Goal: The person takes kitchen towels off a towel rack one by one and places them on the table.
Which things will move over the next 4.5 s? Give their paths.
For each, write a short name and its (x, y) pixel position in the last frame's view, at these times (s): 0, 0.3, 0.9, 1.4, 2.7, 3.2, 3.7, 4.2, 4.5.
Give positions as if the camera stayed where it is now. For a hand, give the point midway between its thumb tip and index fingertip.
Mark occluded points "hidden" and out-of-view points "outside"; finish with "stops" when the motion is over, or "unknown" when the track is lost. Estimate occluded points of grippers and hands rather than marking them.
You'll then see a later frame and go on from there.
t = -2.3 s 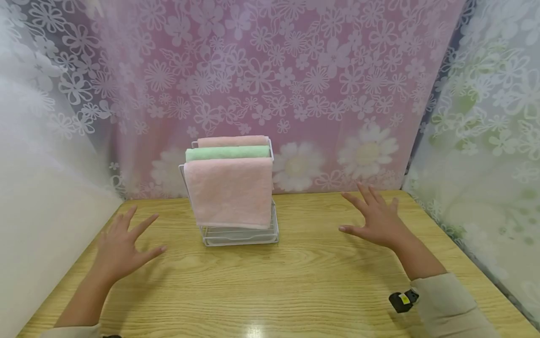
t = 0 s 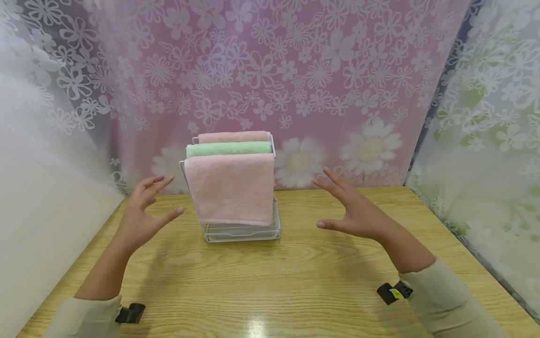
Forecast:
left hand: (184, 193) (184, 184) (188, 172) (186, 166) (193, 164) stops
right hand: (321, 202) (314, 200) (303, 192) (293, 179) (257, 158) (249, 157) (243, 160) (240, 162) (237, 163)

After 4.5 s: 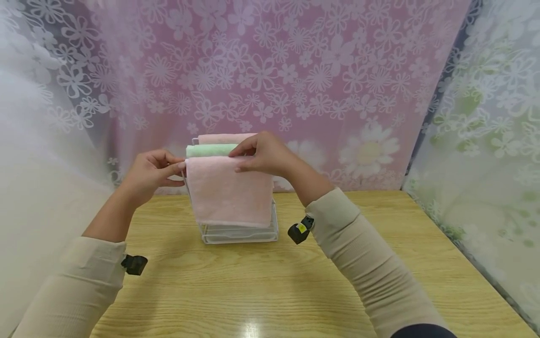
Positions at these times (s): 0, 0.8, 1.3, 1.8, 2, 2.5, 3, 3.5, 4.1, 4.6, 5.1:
pink towel: (231, 191) (232, 186) (237, 180) (242, 175) (243, 173) (250, 165) (258, 162) (265, 163) (271, 164) (281, 161) (288, 162)
right hand: (238, 164) (241, 155) (248, 146) (253, 141) (255, 137) (265, 130) (275, 127) (287, 131) (298, 130) (312, 127) (321, 129)

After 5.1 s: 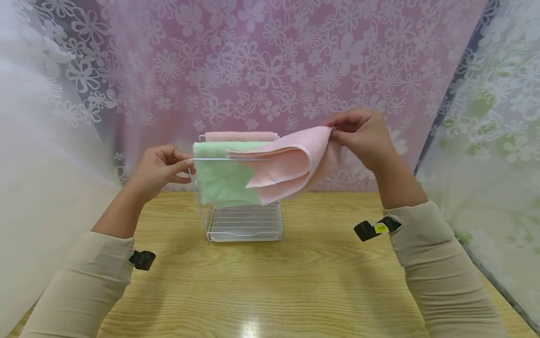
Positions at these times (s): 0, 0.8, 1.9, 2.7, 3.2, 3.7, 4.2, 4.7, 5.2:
pink towel: (295, 162) (322, 146) (345, 163) (329, 184) (324, 191) (319, 199) (308, 202) (302, 201) (320, 201)
right hand: (330, 129) (368, 111) (374, 124) (350, 152) (344, 161) (337, 172) (328, 177) (327, 176) (346, 180)

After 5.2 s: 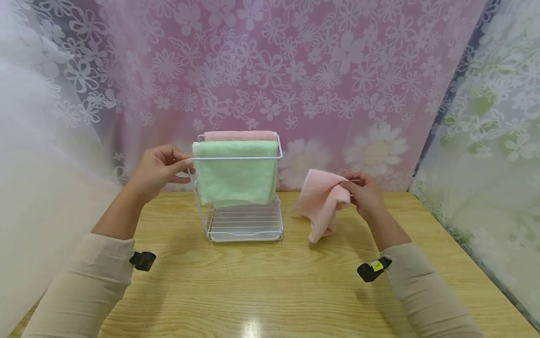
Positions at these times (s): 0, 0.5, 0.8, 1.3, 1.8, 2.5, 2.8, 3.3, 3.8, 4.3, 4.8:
pink towel: (321, 201) (333, 205) (341, 209) (349, 216) (349, 219) (337, 218) (331, 217) (322, 214) (319, 213) stops
right hand: (346, 180) (361, 188) (369, 195) (376, 205) (375, 215) (364, 215) (358, 213) (348, 210) (346, 211) (346, 205) (339, 198)

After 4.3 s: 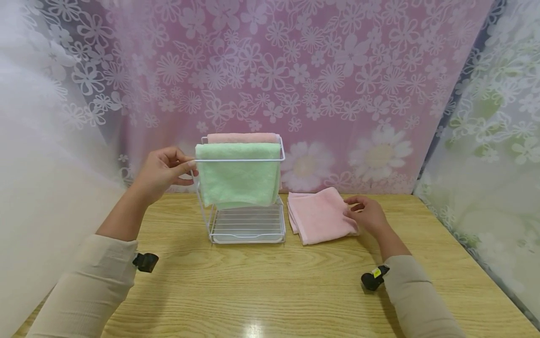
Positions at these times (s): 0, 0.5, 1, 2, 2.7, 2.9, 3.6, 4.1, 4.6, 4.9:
right hand: (349, 207) (343, 201) (334, 190) (319, 169) (304, 155) (299, 153) (279, 146) (265, 146) (254, 146) (250, 148)

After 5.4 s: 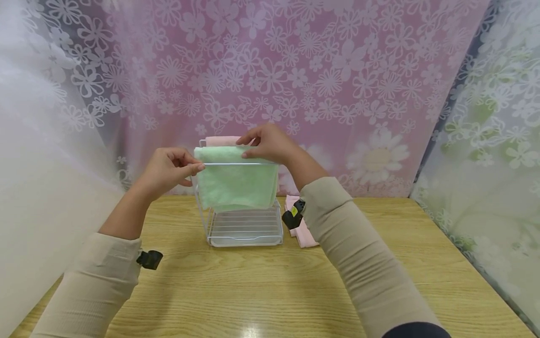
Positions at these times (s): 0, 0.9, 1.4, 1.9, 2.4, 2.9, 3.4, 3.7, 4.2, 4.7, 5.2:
light green towel: (237, 177) (239, 176) (240, 168) (243, 164) (244, 160) (246, 156) (250, 152) (253, 149) (256, 146) (261, 139) (268, 132)
right hand: (246, 151) (248, 149) (253, 138) (259, 134) (262, 130) (266, 126) (272, 125) (278, 124) (286, 123) (295, 119) (308, 112)

